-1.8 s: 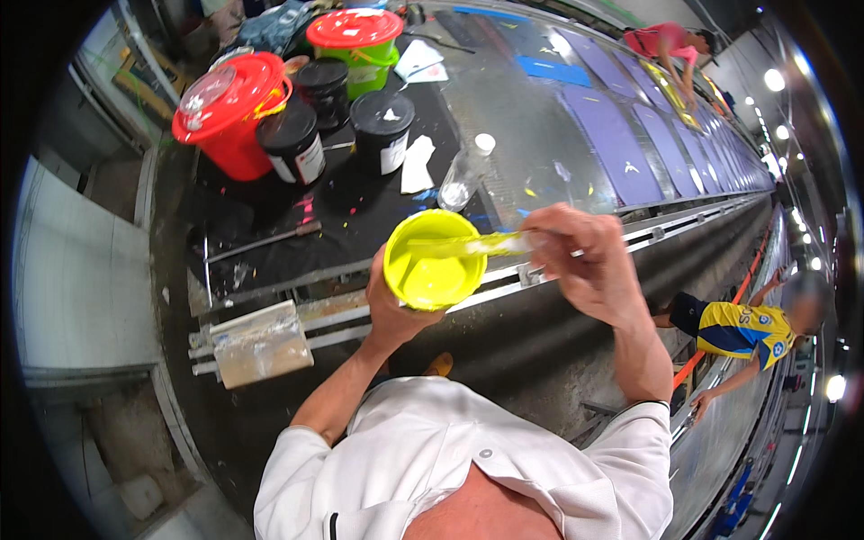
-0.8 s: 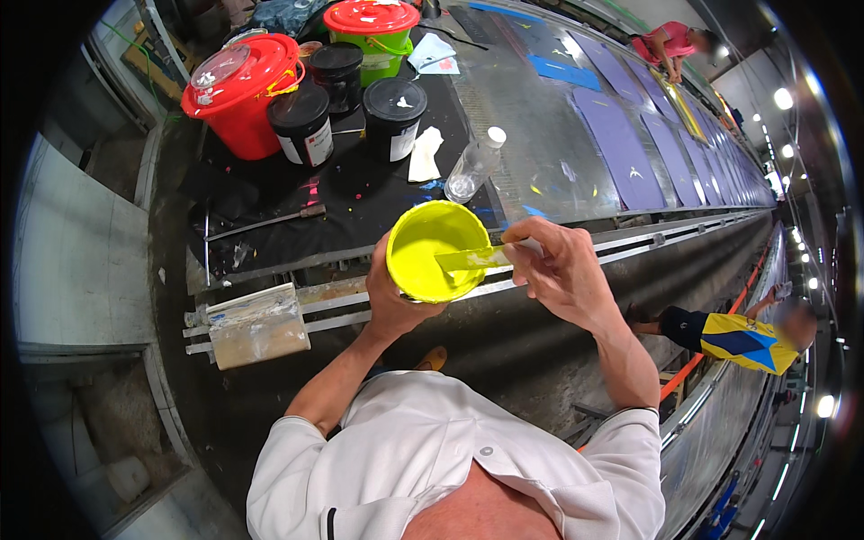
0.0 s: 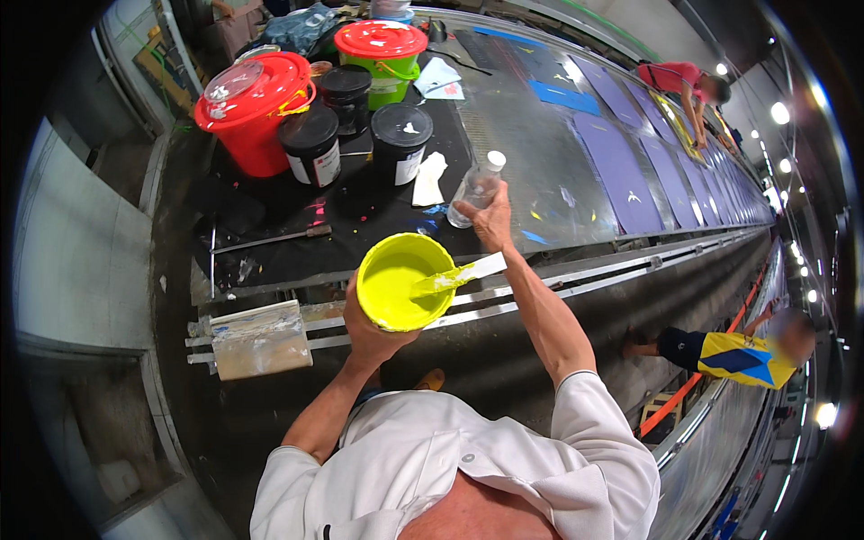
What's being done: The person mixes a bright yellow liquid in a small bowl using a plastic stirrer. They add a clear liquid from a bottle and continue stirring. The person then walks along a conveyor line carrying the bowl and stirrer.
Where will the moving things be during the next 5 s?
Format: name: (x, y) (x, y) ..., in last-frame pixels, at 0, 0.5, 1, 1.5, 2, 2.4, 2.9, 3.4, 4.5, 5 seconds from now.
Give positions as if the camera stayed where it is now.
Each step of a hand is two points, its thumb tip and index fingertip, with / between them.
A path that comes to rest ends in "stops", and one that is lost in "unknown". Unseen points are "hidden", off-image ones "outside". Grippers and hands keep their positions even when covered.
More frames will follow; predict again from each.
small bowl of yellow ink: (406, 282) (420, 271) (430, 270) (431, 271) (431, 269) (431, 268) (433, 266) (404, 271) (275, 284) (460, 284)
flat plastic stirrer: (459, 275) (470, 268) (476, 268) (478, 269) (479, 267) (480, 266) (483, 263) (460, 263) (333, 264) (505, 299)
clear plastic bottle with white cap: (474, 192) (501, 183) (507, 187) (504, 193) (503, 183) (511, 179) (518, 175) (503, 182) (394, 196) (394, 196)
left hand: (423, 315)/(375, 268) (431, 310)/(387, 253) (443, 308)/(397, 252) (443, 310)/(397, 253) unknown
right hand: (456, 206)/(485, 180) (523, 200)/(494, 155) (517, 206)/(478, 187) (506, 217)/(468, 198) (509, 211)/(455, 190) (509, 206)/(472, 183) (517, 203)/(478, 180) (487, 207)/(492, 158) (391, 258)/(415, 216) (602, 372)/(636, 322)

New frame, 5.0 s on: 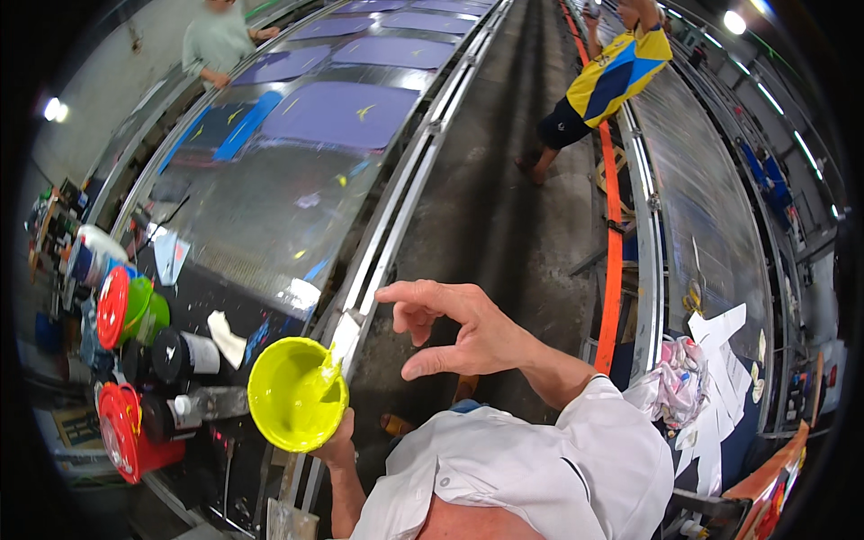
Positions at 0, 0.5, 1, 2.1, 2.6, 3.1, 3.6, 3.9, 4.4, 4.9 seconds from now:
small bowl of yellow ink: (297, 394) (458, 250) (486, 160) (497, 55) (492, 25) (505, 22) (513, 14) (522, 13) (539, 11) (545, 10)
flat plastic stirrer: (336, 355) (539, 209) (535, 126) (513, 26) (507, 4) (512, 4) (525, 2) (526, 2) (549, 2) outside
left hand: (342, 404)/(298, 396) (486, 278)/(450, 242) (505, 184)/(477, 149) (511, 65)/(488, 53) (499, 35)/(481, 19) (512, 28)/(493, 17) (517, 21)/(504, 9) (524, 18)/(513, 8) (542, 16)/(530, 7) (548, 14)/(537, 6)
right hand: (404, 373)/(375, 297) (557, 246)/(547, 203) (547, 140)/(549, 119) (522, 30)/(518, 24) (518, 4)/(514, 1) (519, 5)/(515, 2) (531, 0)/(529, 0) (533, 1)/(531, 1) (554, 1)/(552, 1) outside

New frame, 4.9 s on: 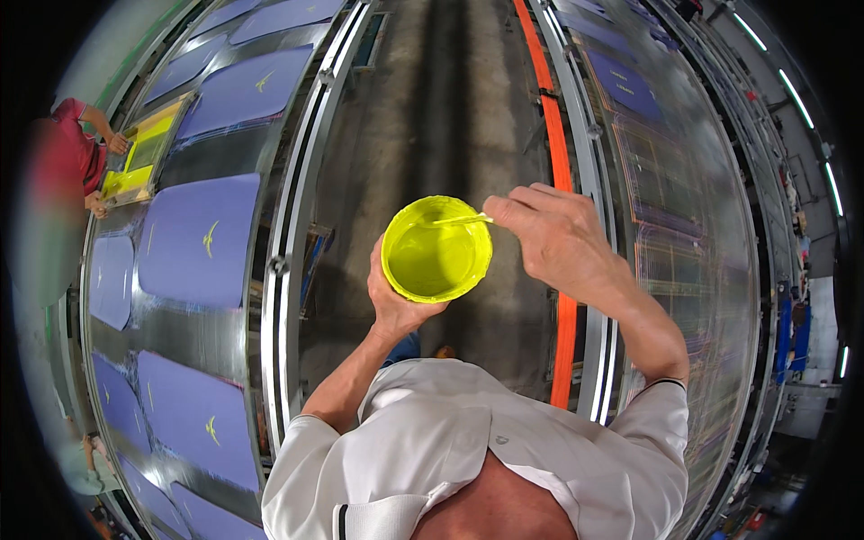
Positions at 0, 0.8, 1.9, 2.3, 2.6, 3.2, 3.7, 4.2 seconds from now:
small bowl of yellow ink: (436, 250) (436, 60) outside outside outside outside outside outside
flat plastic stirrer: (460, 220) (460, 26) outside outside outside outside outside outside
left hand: (452, 287)/(397, 228) (444, 84)/(408, 49) outside outside outside outside outside outside
right hand: (517, 220)/(495, 207) (490, 20)/(483, 18) outside outside outside outside outside outside

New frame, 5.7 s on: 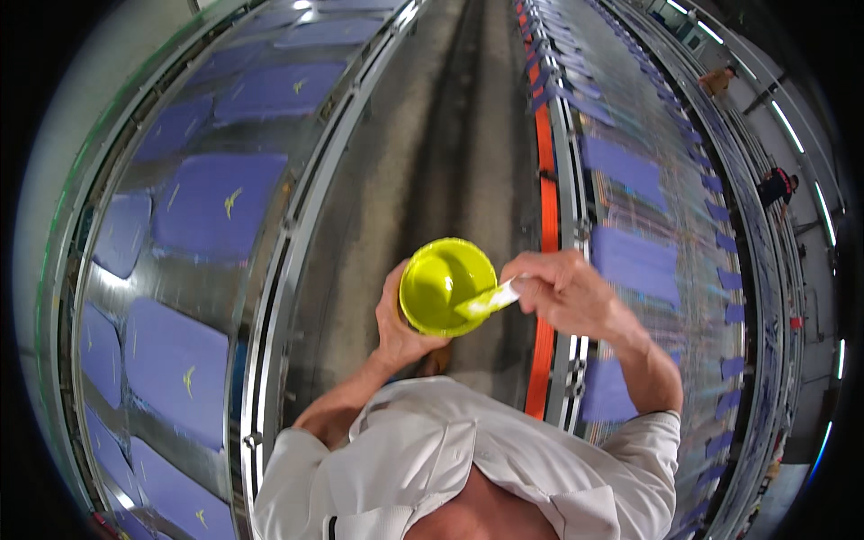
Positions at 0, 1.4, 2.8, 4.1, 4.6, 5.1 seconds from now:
small bowl of yellow ink: (448, 288) (465, 50) (481, 0) outside outside outside
flat plastic stirrer: (489, 301) (484, 36) outside outside outside outside
left hand: (454, 321)/(413, 263) (475, 66)/(451, 41) (486, 8)/outside outside outside outside
right hand: (526, 286)/(505, 283) (501, 35)/(493, 32) outside outside outside outside

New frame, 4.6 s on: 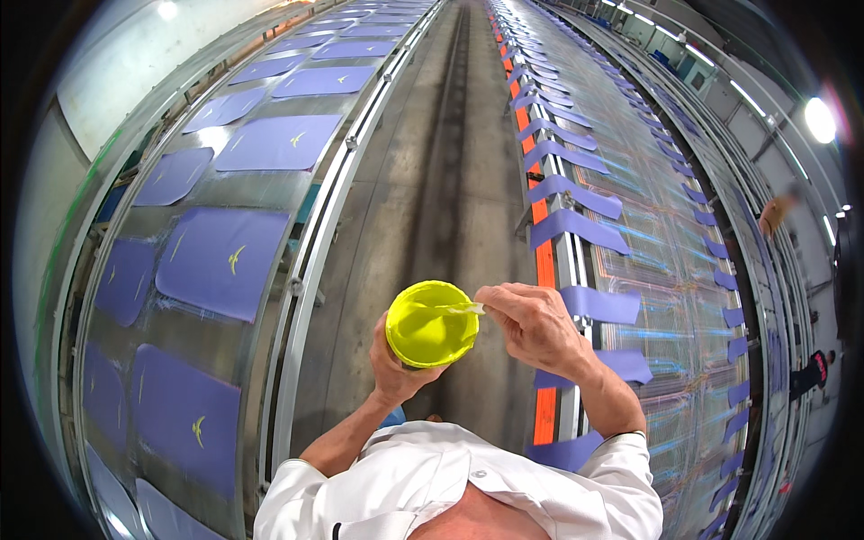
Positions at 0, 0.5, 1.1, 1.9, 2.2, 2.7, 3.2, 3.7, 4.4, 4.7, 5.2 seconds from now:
small bowl of yellow ink: (432, 325) (438, 181) (445, 108) (454, 64) (456, 58) (466, 45) (468, 39) (468, 26) (474, 22) (473, 16) (468, 11)
flat plastic stirrer: (454, 309) (455, 144) (463, 80) (466, 44) (461, 35) (473, 29) (476, 26) (476, 14) (480, 11) (478, 6) (474, 2)
left hand: (450, 359)/(402, 311) (447, 212)/(414, 166) (456, 124)/(427, 100) (459, 73)/(441, 58) (460, 65)/(444, 54) (473, 51)/(455, 41) (471, 44)/(458, 36) (470, 31)/(458, 23) (477, 26)/(466, 18) (475, 20)/(466, 13) (470, 15)/(462, 8)
right hand: (501, 310)/(487, 302) (491, 147)/(477, 136) (482, 81)/(473, 76) (479, 42)/(473, 41) (472, 35)/(466, 32) (481, 27)/(478, 28) (484, 24)/(481, 25) (482, 12)/(480, 13) (485, 9)/(483, 10) (485, 5)/(483, 5) (479, 1)/(477, 1)

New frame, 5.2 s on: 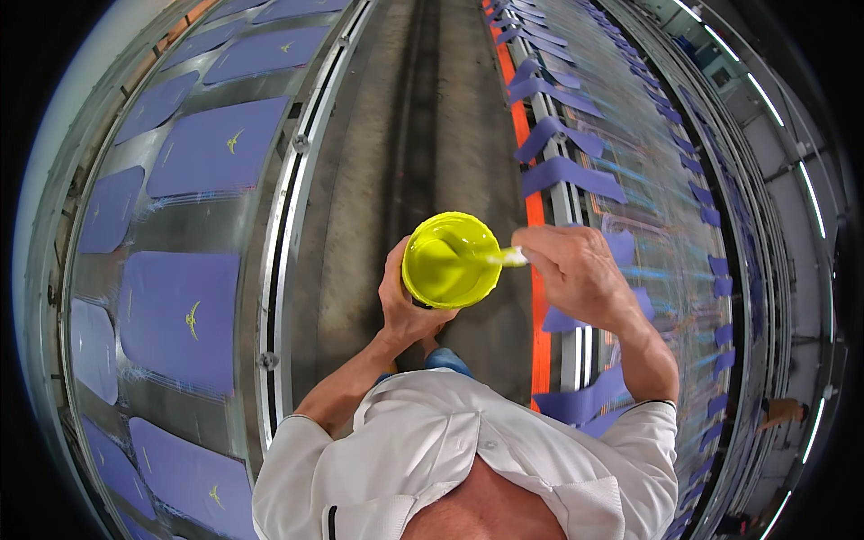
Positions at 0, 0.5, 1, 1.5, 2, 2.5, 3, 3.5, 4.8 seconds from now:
small bowl of yellow ink: (451, 261) (471, 140) (474, 83) (447, 36) (447, 10) outside outside outside outside
flat plastic stirrer: (497, 256) (519, 117) (466, 37) outside outside outside outside outside outside
left hand: (458, 298)/(417, 240) (486, 171)/(443, 122) (479, 105)/(450, 68) (449, 51)/(428, 29) (454, 22)/(430, 4) (448, 4)/outside outside outside outside
right hand: (532, 249)/(521, 244) (551, 106)/(545, 107) (477, 30)/(473, 29) outside outside outside outside outside outside

